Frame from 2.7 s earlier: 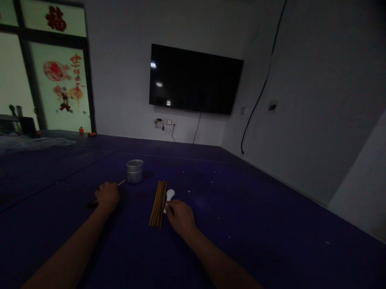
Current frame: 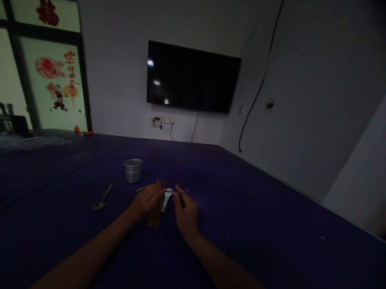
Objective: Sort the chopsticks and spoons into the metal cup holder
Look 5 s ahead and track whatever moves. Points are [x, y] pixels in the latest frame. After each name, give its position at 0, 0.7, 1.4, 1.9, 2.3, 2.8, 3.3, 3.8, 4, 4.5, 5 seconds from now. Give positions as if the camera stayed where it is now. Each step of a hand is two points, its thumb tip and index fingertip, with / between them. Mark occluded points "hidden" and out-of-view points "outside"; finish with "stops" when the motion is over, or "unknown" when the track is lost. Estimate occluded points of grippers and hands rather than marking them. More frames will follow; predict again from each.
slim metal spoon: [162, 191] [159, 185] [164, 191] [164, 191] [169, 194] [172, 199] stops
left hand: [159, 199]/[167, 191] [162, 199]/[168, 195] [166, 201]/[169, 200] [166, 203]/[170, 200] [164, 200]/[172, 192] [164, 200]/[167, 200] [165, 201]/[166, 200] [166, 206]/[169, 203] [164, 207]/[169, 202] [164, 208]/[170, 198] [164, 208]/[169, 198]
right hand: [176, 194]/[174, 188] [169, 200]/[167, 199] [168, 206]/[167, 209] [169, 205]/[167, 211] [171, 202]/[169, 211] [173, 202]/[172, 211] [174, 203]/[172, 211] [177, 204]/[175, 212] [175, 206]/[174, 212] [174, 206]/[174, 210] [173, 207]/[173, 210]

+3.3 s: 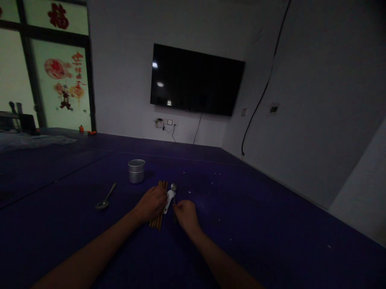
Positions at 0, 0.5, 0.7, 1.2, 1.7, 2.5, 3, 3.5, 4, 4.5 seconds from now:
dark metal spoon: [108, 196] [108, 196] [108, 196] [108, 196] [108, 196] [108, 196] [108, 196] [118, 185] [129, 174] [164, 196]
left hand: [166, 202]/[168, 202] [167, 207]/[170, 205] [166, 209]/[170, 203] [166, 209]/[172, 200] [166, 209]/[171, 199] [166, 209]/[171, 199] [142, 186]/[141, 186] unknown
right hand: [175, 205]/[174, 213] [178, 206]/[176, 214] [177, 208]/[176, 214] [176, 208]/[176, 212] [174, 209]/[175, 212] [173, 209]/[174, 212] [173, 208]/[174, 213] [172, 208]/[174, 213] [174, 198]/[173, 207] [168, 208]/[163, 196]

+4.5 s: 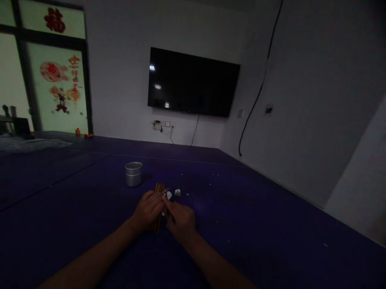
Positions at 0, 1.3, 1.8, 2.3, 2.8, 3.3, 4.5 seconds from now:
dark metal spoon: [162, 198] [182, 206] stops
metal cup holder: [133, 173] [133, 173] [133, 173] [133, 173] [133, 173] [135, 173] [148, 175]
left hand: [161, 207]/[167, 205] [147, 189]/[148, 184] [138, 183]/[134, 170] [135, 182]/[131, 170] [133, 184]/[129, 174] [133, 184]/[129, 175] [145, 188]/[150, 184]
right hand: [166, 211]/[161, 199] [177, 210]/[177, 215] [178, 210]/[175, 210] [172, 207]/[170, 210] [171, 208]/[170, 212] [172, 207]/[171, 211] [171, 202]/[178, 186]

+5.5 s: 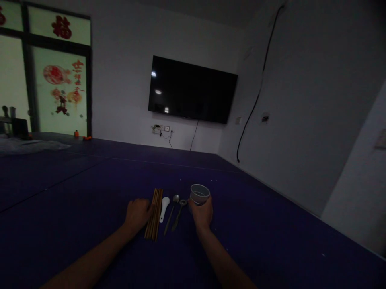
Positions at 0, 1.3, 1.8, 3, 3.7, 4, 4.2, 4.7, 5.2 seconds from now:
right hand: [191, 198]/[209, 193] [161, 219]/[163, 226] [160, 221]/[162, 227] [158, 225]/[160, 230] [157, 226]/[160, 230] stops

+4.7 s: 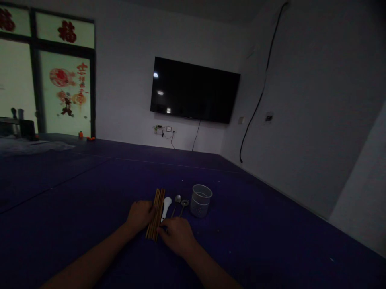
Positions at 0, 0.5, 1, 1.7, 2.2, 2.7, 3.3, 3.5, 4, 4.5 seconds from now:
pair of wooden chopsticks: hidden [151, 213] [150, 212] [146, 212] [147, 212] [147, 212] [159, 203] [163, 202] [178, 205] [211, 195]
left hand: [156, 206]/[150, 215] [155, 207]/[151, 213] [154, 209]/[150, 212] [151, 208]/[146, 211] [150, 207]/[146, 212] [149, 207]/[144, 213] [161, 201]/[157, 206] [164, 204]/[160, 208] [171, 213]/[167, 215] [160, 201]/[157, 206]
right hand: [158, 230]/[159, 230] [158, 230]/[160, 230] [159, 230]/[160, 231] [159, 230]/[160, 231] [158, 229]/[159, 230] [159, 229]/[160, 230] [158, 222]/[159, 226] [161, 214]/[159, 221] [172, 206]/[168, 216] [203, 195]/[197, 193]

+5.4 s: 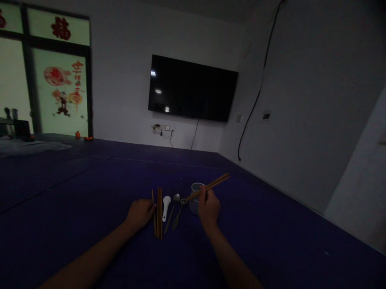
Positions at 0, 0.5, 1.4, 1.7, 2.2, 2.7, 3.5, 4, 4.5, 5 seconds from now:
pair of wooden chopsticks: [205, 189] [205, 189] [180, 204] [192, 196] [229, 190] [216, 185] [214, 187] stops
left hand: [155, 205]/[150, 212] [156, 205]/[150, 212] [155, 206]/[149, 214] [155, 206]/[149, 213] [155, 206]/[150, 213] [161, 207]/[151, 215] [161, 211]/[151, 217] stops
right hand: [203, 188]/[200, 189] [203, 189]/[199, 189] [180, 202]/[178, 202] [187, 199]/[183, 197] [222, 188]/[217, 184] [212, 185]/[209, 191] [211, 185]/[208, 191] [213, 184]/[208, 192] [217, 183]/[224, 182] [182, 204]/[180, 205]

